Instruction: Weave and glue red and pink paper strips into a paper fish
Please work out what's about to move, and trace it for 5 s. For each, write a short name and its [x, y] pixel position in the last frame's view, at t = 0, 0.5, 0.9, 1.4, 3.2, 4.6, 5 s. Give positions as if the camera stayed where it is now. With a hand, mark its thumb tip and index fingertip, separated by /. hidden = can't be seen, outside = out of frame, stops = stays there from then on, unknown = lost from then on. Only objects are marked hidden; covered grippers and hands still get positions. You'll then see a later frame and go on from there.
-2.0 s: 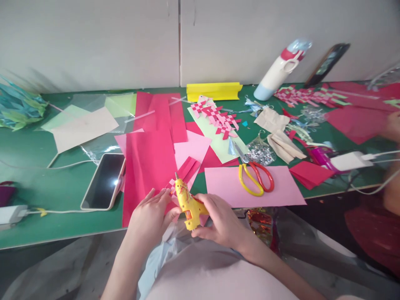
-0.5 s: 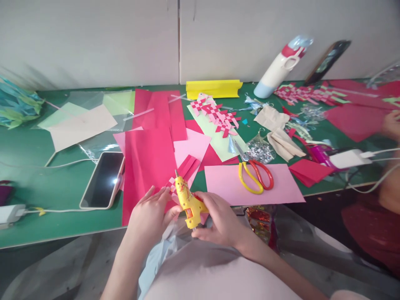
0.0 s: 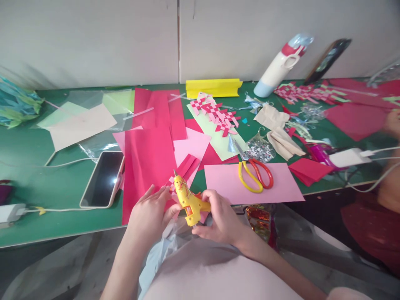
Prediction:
yellow hot glue gun: [188, 203] [188, 202] [187, 202] [187, 201] hidden [194, 211] [194, 211]
small red and pink weave with long loose strips: [179, 177] [179, 177] [179, 177] [179, 177] [183, 191] [178, 188] [178, 188]
left hand: [183, 206]/[175, 198] [182, 206]/[175, 198] [182, 205]/[175, 196] [181, 203]/[174, 194] [164, 193]/[166, 191] stops

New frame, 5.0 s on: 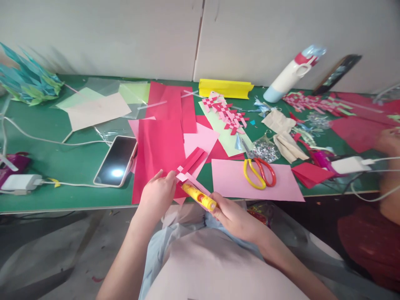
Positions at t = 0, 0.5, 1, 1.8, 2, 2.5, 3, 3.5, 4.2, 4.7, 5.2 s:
yellow hot glue gun: [201, 197] [201, 198] [199, 198] [206, 196] [209, 193] [224, 185] [227, 188] [232, 208] [241, 216] [245, 216] [244, 213]
left hand: [172, 179]/[174, 180] [172, 179]/[175, 180] [172, 180]/[174, 181] [172, 180]/[174, 181] [171, 180]/[173, 181] [172, 180]/[176, 178] [171, 181]/[175, 179] [172, 181]/[176, 179] [176, 186]/[181, 177] [176, 190]/[182, 184] [176, 191]/[183, 185]
right hand: [208, 204]/[212, 211] [209, 206]/[203, 203] [207, 207]/[202, 203] [214, 203]/[212, 207] [218, 201]/[216, 207] [233, 195]/[227, 199] [237, 198]/[236, 207] [246, 219]/[242, 227] [254, 227]/[260, 246] [257, 228]/[262, 245] [256, 226]/[264, 245]

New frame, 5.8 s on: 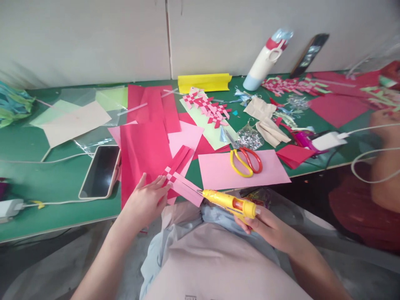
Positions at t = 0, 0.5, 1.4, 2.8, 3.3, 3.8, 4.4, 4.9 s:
yellow hot glue gun: [230, 203] [227, 203] [227, 203] [232, 193] [232, 175] [220, 175] [227, 174] [245, 171]
left hand: [163, 193]/[172, 187] [165, 193]/[172, 183] [159, 195]/[173, 185] [143, 177]/[149, 173] [175, 201]/[180, 204] [173, 189]/[177, 178] [173, 184]/[177, 175] [180, 178]/[183, 179]
right hand: [240, 214]/[250, 231] [237, 212]/[243, 225] [237, 212]/[241, 224] [244, 201]/[247, 215] [236, 184]/[229, 194] [225, 183]/[221, 193] [235, 182]/[220, 186] [255, 182]/[232, 184]

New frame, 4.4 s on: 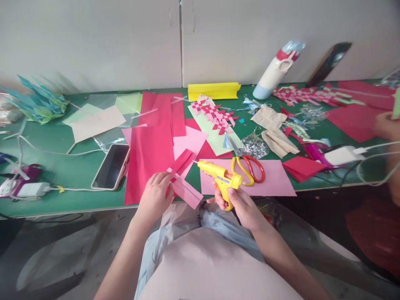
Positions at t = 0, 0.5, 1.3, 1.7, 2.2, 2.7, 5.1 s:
yellow hot glue gun: [222, 178] [238, 177] [213, 169] [184, 150] [181, 151] [182, 151] [209, 165]
left hand: [172, 183]/[177, 175] [179, 179]/[182, 180] [178, 179]/[180, 178] [179, 185]/[183, 181] [177, 178]/[179, 178] [175, 202]/[178, 209] unknown
right hand: [228, 187]/[215, 189] [246, 188]/[226, 188] [220, 176]/[208, 180] [189, 152]/[187, 162] [184, 154]/[182, 162] [184, 154]/[183, 163] [220, 168]/[204, 178]

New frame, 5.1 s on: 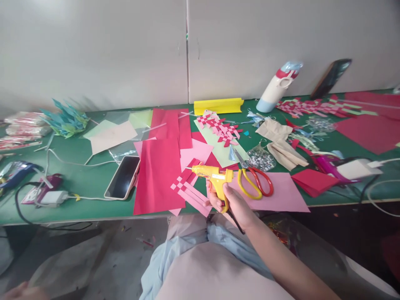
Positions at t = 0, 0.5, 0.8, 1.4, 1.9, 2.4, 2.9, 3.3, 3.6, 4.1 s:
yellow hot glue gun: [215, 178] [210, 185] [212, 189] [217, 187] [220, 189] [215, 185] [212, 185] [225, 178] [231, 175] [236, 176]
right hand: [225, 181]/[210, 191] [219, 190]/[211, 203] [221, 194]/[206, 199] [226, 193]/[222, 210] [230, 193]/[216, 200] [208, 215]/[212, 206] [199, 216]/[202, 202] [211, 200]/[216, 195] [215, 198]/[220, 193] [220, 199]/[227, 190]

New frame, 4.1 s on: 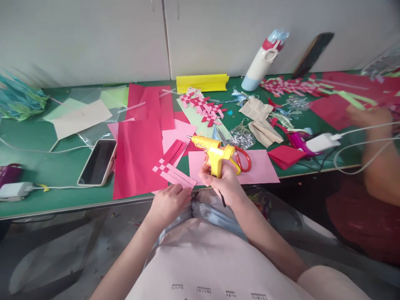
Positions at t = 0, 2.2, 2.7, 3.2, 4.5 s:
yellow hot glue gun: [215, 152] [193, 219] [197, 205] [198, 186] [224, 158]
right hand: [199, 176]/[206, 167] [183, 254]/[185, 228] [188, 237]/[188, 215] [186, 217]/[191, 212] [218, 171]/[215, 175]

